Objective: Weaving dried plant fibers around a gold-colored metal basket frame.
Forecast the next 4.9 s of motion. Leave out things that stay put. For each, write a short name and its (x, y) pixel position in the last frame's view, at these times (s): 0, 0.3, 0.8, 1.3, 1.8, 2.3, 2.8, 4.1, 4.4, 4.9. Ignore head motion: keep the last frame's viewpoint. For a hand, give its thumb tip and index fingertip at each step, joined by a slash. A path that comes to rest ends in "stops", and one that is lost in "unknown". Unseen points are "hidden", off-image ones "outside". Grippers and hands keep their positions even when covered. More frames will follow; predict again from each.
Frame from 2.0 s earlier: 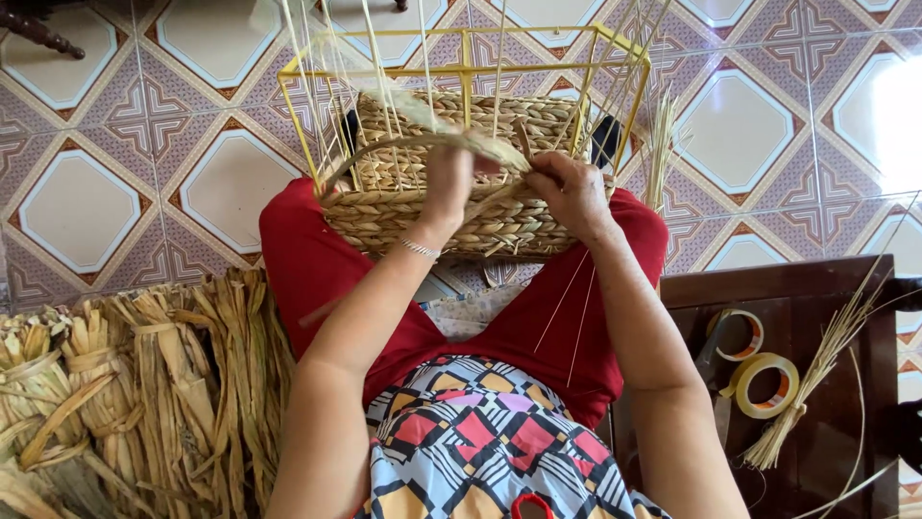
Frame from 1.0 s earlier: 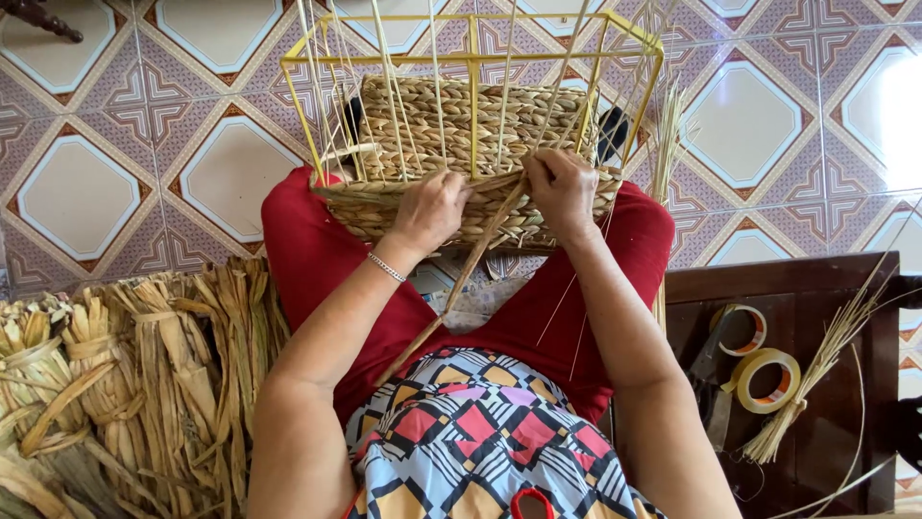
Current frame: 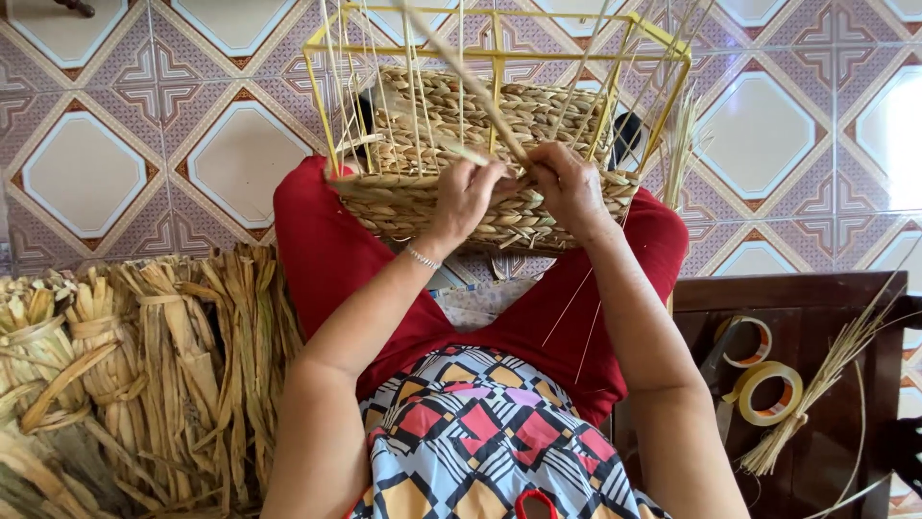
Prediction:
woven basket with gold metal frame: (493, 133) (488, 135) (496, 130) (488, 137) (498, 130) (494, 132) (492, 128) (484, 137) (481, 136) (479, 149)
left hand: (506, 168)/(503, 175) (503, 209)/(493, 177) (416, 218)/(403, 223) (457, 181)/(460, 172) (486, 145)/(496, 114) (468, 154)/(474, 137) (457, 160)/(455, 164) (363, 177)/(371, 176) (318, 173)/(319, 186) (334, 294)/(323, 296)
right hand: (534, 165)/(531, 157) (521, 174)/(510, 168) (506, 163)/(507, 156) (504, 167)/(506, 163) (502, 154)/(506, 158) (498, 172)/(505, 154) (496, 165)/(504, 140) (483, 170)/(493, 157) (486, 177)/(485, 166) (493, 168)/(495, 146)

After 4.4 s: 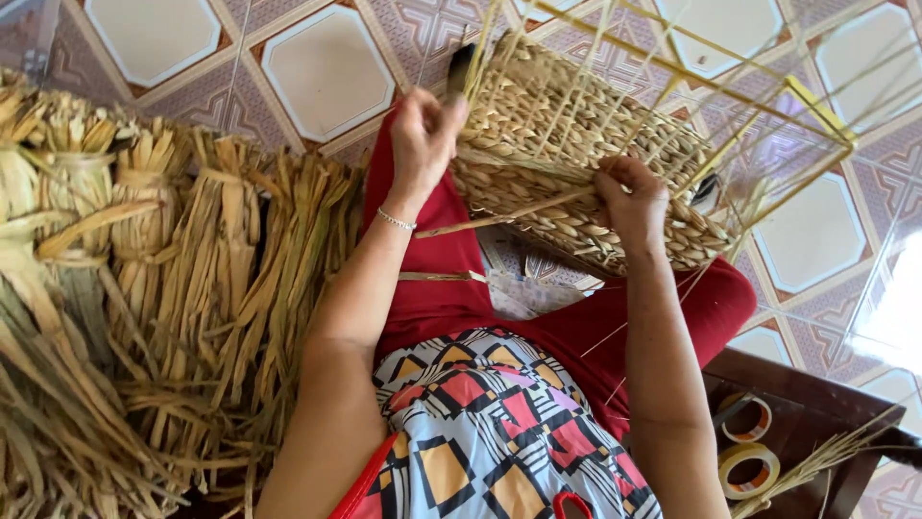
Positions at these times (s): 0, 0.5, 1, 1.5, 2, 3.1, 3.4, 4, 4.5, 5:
black scissors: (738, 436) (738, 436) (738, 436) (738, 436) (738, 436) (738, 436) (738, 436) (738, 436) (700, 429) (693, 425)
long dried fiber strand: (438, 275) (438, 275) (484, 210) (568, 198) (592, 199) (491, 209) (609, 221) (618, 222) (630, 227) (641, 231)
left hand: (453, 102)/(441, 115) (419, 229)/(402, 226) (465, 225)/(469, 226) (442, 264)/(442, 268) (366, 234)/(366, 231) (278, 121)/(285, 130) (604, 233)/(627, 204) (670, 242)/(656, 254) (687, 248)/(674, 258) (696, 249)/(688, 256)
right hand: (600, 175)/(603, 164) (608, 169)/(621, 148) (607, 190)/(618, 165) (695, 161)/(683, 161) (873, 185)/(859, 181) (755, 200)/(751, 199) (696, 226)/(702, 224) (748, 373)/(744, 373) (648, 419)/(668, 429) (648, 442)/(674, 445)

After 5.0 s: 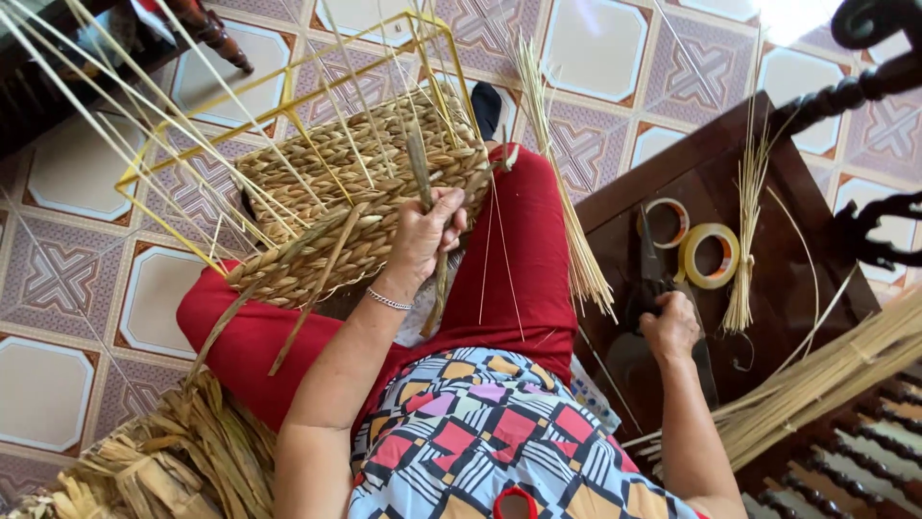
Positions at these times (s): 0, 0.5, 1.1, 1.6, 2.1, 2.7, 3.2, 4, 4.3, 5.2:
woven basket with gold metal frame: (339, 176) (339, 176) (339, 176) (339, 176) (339, 176) (358, 156) (345, 165) (355, 157) (356, 158) (347, 156)
black scissors: (650, 277) (587, 261) (597, 219) (658, 266) (656, 270) (606, 262) stops
long dried fiber strand: (429, 209) (439, 191) (449, 182) outside (228, 257) (178, 256) (167, 267) (175, 263) (175, 265) (173, 274)
left hand: (457, 193)/(462, 201) (468, 170)/(476, 180) (477, 167)/(485, 178) outside (331, 219)/(322, 222) (345, 210)/(346, 202) (352, 253)/(337, 243) (335, 199)/(339, 188) (334, 201)/(349, 207) (331, 274)/(310, 254)
right hand: (646, 314)/(665, 297) (634, 286)/(580, 238) (611, 232)/(587, 221) (649, 286)/(673, 268) (649, 295)/(672, 274) (494, 193)/(485, 183) (354, 200)/(332, 192) (361, 198)/(356, 193) (355, 193)/(351, 188) (349, 185)/(332, 180)

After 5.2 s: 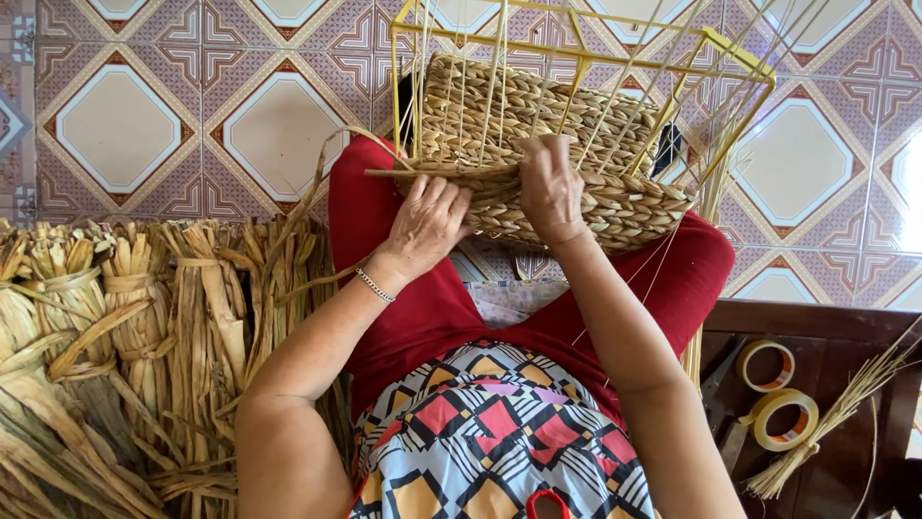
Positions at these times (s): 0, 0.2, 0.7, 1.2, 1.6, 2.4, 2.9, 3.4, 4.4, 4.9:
long dried fiber strand: (346, 130) (347, 144) (338, 184) (370, 92) (374, 104) (356, 104) (346, 216) (332, 191) (349, 232) (319, 261)
left hand: (465, 220)/(465, 193) (441, 197)/(446, 196) (425, 198)/(424, 191) (476, 184)/(486, 175) (494, 158)/(498, 145) (476, 196)/(487, 196) (437, 169)/(429, 169) (441, 210)/(435, 207) (481, 178)/(481, 194) (420, 164)/(413, 161)
right hand: (533, 157)/(526, 143) (530, 170)/(507, 152) (512, 195)/(503, 167) (518, 167)/(516, 161) (519, 172)/(519, 165) (510, 165)/(512, 157) (512, 158)/(516, 165) (506, 157)/(509, 152) (504, 160)/(505, 160) (494, 164)/(496, 166)

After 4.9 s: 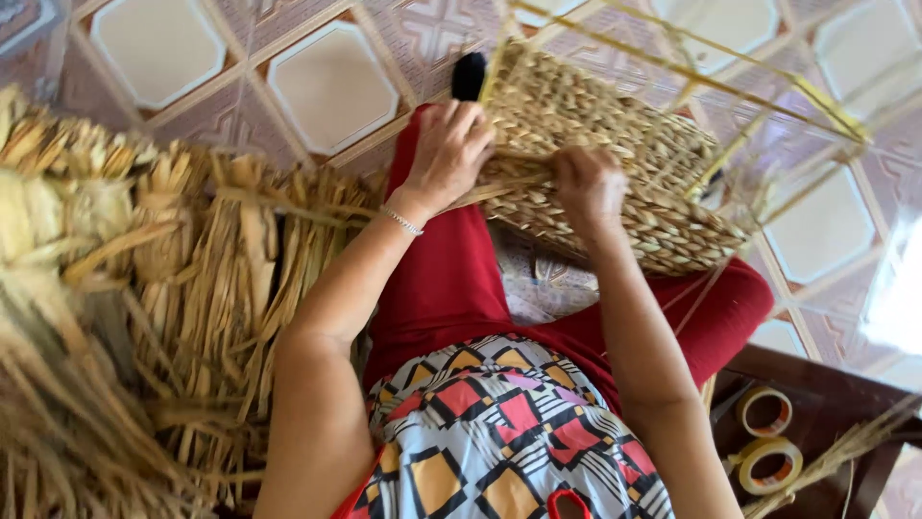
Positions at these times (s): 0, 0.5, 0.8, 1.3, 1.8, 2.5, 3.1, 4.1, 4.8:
woven basket with gold metal frame: (627, 137) (589, 140) (585, 142) (592, 141) (623, 133) (623, 137) (631, 138) (633, 138) (637, 144)
long dried fiber strand: (360, 213) (411, 214) (423, 266) (422, 262) (432, 248) (444, 251) (371, 137) (450, 169) (439, 147)
short dried fiber strip: hidden hidden hidden (273, 181) (406, 123) (452, 146) (448, 145) (444, 161) (486, 117)
left hand: (487, 138)/(482, 134) (376, 231)/(363, 233) (359, 257)/(341, 288) (282, 197)/(279, 204) (520, 143)/(508, 132) (542, 165)/(540, 160) (499, 116)/(507, 101) (540, 128)/(545, 111) (486, 162)/(522, 177)
right hand: (558, 155)/(559, 158) (558, 147)/(561, 155) (559, 147)/(562, 151) (561, 148)/(566, 154) (567, 159)/(571, 158) (567, 151)/(578, 149) (548, 166)/(551, 152) (563, 159)/(566, 151) (556, 152)/(559, 143)

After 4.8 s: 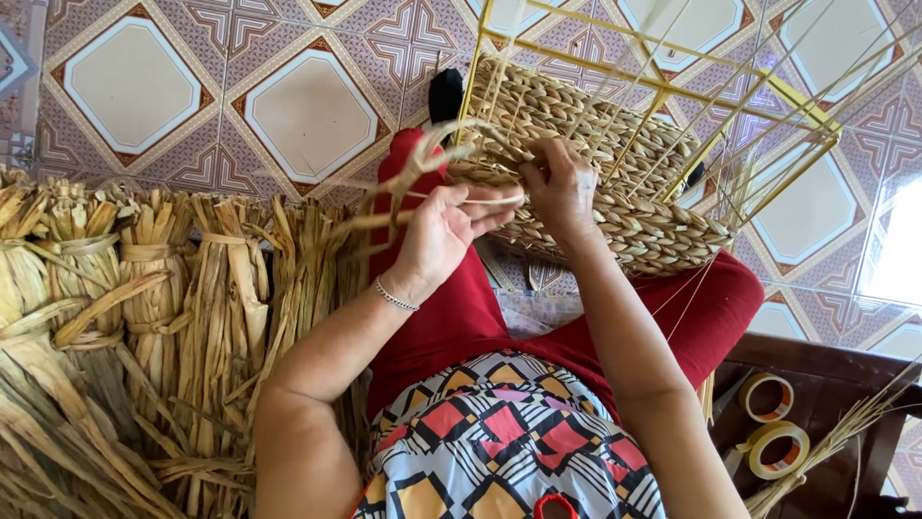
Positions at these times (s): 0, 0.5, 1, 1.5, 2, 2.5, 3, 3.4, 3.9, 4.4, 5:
long dried fiber strand: (411, 166) (417, 224) (337, 224) (343, 155) (399, 72) (365, 125) (372, 145) (381, 147) (391, 157) (375, 154) (371, 146)
short dried fiber strip: (454, 133) (385, 212) (435, 160) hidden hidden hidden hidden hidden hidden hidden hidden
left hand: (455, 181)/(492, 192) (446, 167)/(428, 152) (470, 210)/(456, 180) (474, 153)/(479, 141) (505, 137)/(517, 115) (480, 181)/(492, 187) (451, 162)/(460, 159) (434, 178)/(435, 174) (487, 168)/(489, 146) (411, 124)/(434, 141) (458, 167)/(458, 157)
right hand: (526, 161)/(529, 152) (519, 160)/(524, 164) (534, 141)/(551, 134) (510, 175)/(506, 160) (522, 167)/(521, 162) (508, 158)/(508, 157) (507, 151)/(520, 141) (498, 160)/(492, 151) (504, 163)/(508, 159) (505, 150)/(505, 144) (497, 154)/(499, 159)

